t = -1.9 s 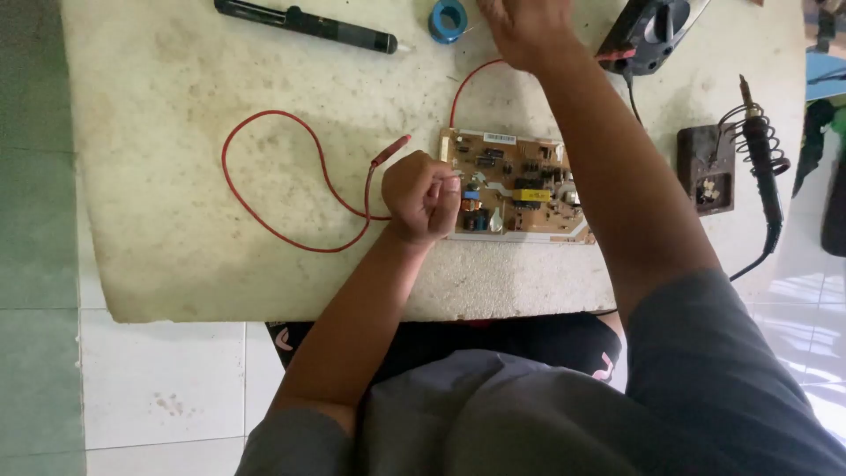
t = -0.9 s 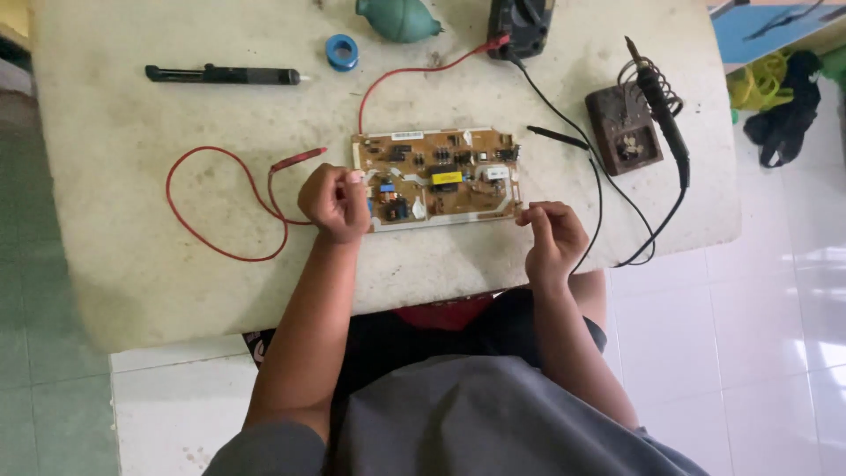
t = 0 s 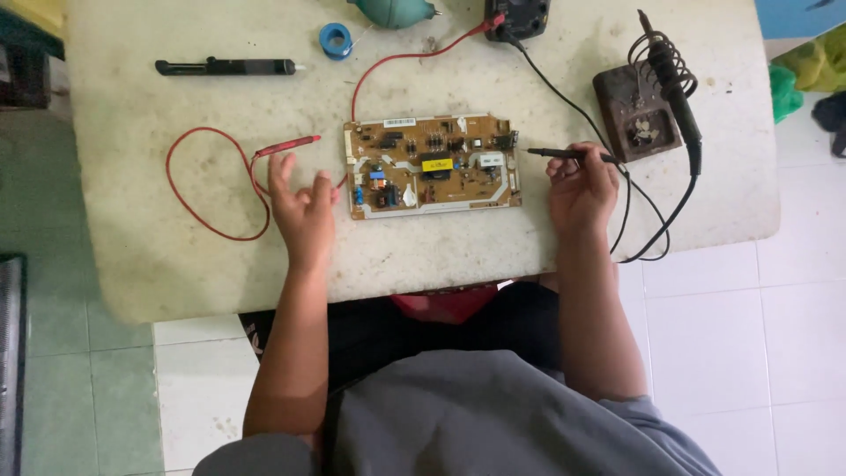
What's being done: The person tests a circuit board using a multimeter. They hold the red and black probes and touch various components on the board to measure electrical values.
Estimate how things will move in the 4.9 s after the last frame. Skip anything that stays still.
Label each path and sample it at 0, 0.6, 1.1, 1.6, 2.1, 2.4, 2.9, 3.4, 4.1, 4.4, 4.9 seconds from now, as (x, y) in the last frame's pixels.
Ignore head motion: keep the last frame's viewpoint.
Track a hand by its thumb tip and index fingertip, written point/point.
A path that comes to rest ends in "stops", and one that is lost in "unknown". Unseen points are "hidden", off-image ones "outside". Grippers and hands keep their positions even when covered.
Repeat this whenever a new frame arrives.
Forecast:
red multimeter probe: (287, 145) (288, 180) (315, 197) (316, 195) (363, 130) (379, 137) (382, 134) stops
black multimeter probe: (568, 155) (559, 152) (506, 168) (540, 116) (526, 125) (494, 118) (485, 140) stops
left hand: (324, 176)/(274, 156) (293, 169)/(289, 171) (333, 190)/(317, 186) (333, 189)/(319, 187) (381, 129)/(371, 121) (397, 135)/(388, 129) (399, 134)/(390, 128) (396, 133)/(391, 129) (402, 132)/(395, 128) stops
right hand: (596, 148)/(583, 150) (586, 146)/(576, 147) (518, 170)/(525, 163) (563, 123)/(558, 116) (538, 132)/(538, 122) (501, 124)/(512, 120) (487, 148)/(501, 149) (482, 146)/(496, 149) stops

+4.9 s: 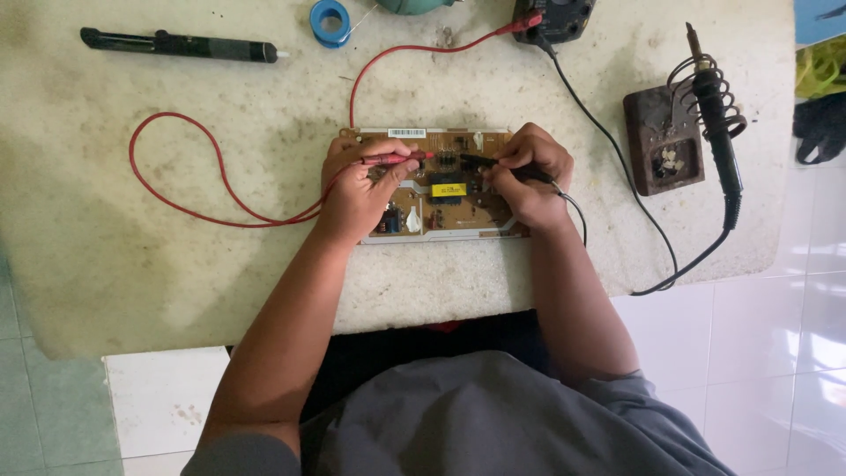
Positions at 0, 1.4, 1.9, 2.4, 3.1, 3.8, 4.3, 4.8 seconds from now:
left hand: (415, 159)/(409, 156) (416, 158)/(410, 154) (417, 158)/(410, 152) (416, 157)/(409, 153) (401, 147)/(391, 140) (405, 149)/(398, 145) stops
right hand: (491, 164)/(508, 171) (484, 164)/(494, 161) stops

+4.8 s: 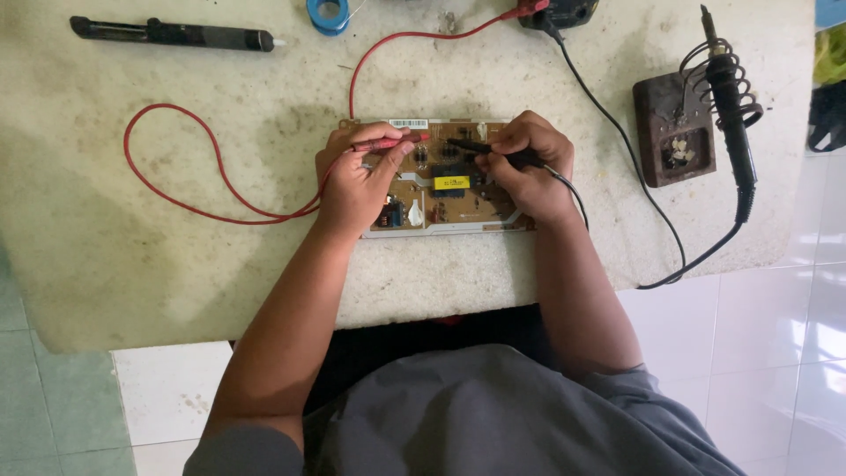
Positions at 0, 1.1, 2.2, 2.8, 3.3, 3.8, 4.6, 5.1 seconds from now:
red multimeter probe: (389, 141) (392, 143) (393, 144) (390, 143) (390, 143) (391, 143) (367, 144) (370, 144)
black multimeter probe: (492, 151) (490, 150) (490, 151) (490, 150) (490, 149) (490, 150) (478, 165) (477, 166)
left hand: (406, 141)/(398, 135) (411, 144)/(402, 136) (411, 144)/(402, 136) (410, 143)/(400, 136) (411, 142)/(402, 136) (411, 142)/(402, 136) (387, 141)/(376, 140) (390, 142)/(382, 141)
right hand: (487, 154)/(497, 151) (486, 154)/(494, 152) (486, 153)/(495, 151) (488, 152)/(495, 151) (487, 153)/(495, 151) (489, 152)/(496, 148) (473, 167)/(483, 173) (470, 167)/(480, 174)

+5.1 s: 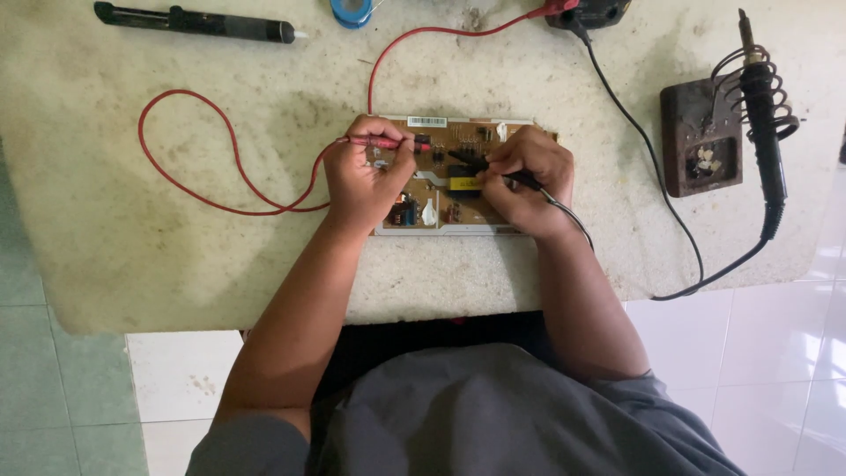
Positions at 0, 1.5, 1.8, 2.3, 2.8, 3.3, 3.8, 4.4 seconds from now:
red multimeter probe: (387, 141) (392, 143) (392, 143) (392, 143) (397, 160) stops
left hand: (407, 141)/(399, 140) (413, 142)/(406, 141) (413, 142)/(406, 141) (413, 141)/(405, 141) (421, 148)/(416, 154) stops

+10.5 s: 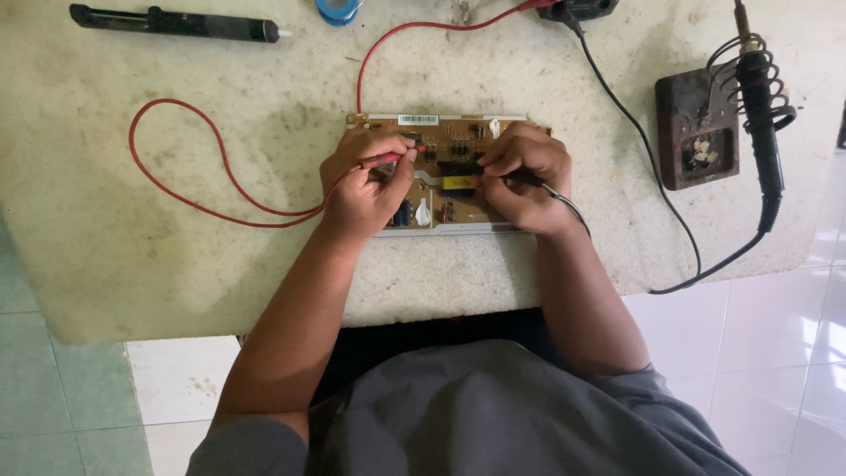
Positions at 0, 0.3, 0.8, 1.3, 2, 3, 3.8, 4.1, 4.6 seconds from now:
left hand: (414, 148)/(409, 153) (414, 149)/(409, 151) (414, 149)/(409, 152) (414, 149)/(410, 151) (415, 149)/(410, 153) (401, 149)/(395, 156) (407, 151)/(403, 157) (396, 148)/(390, 154) (405, 150)/(401, 156)

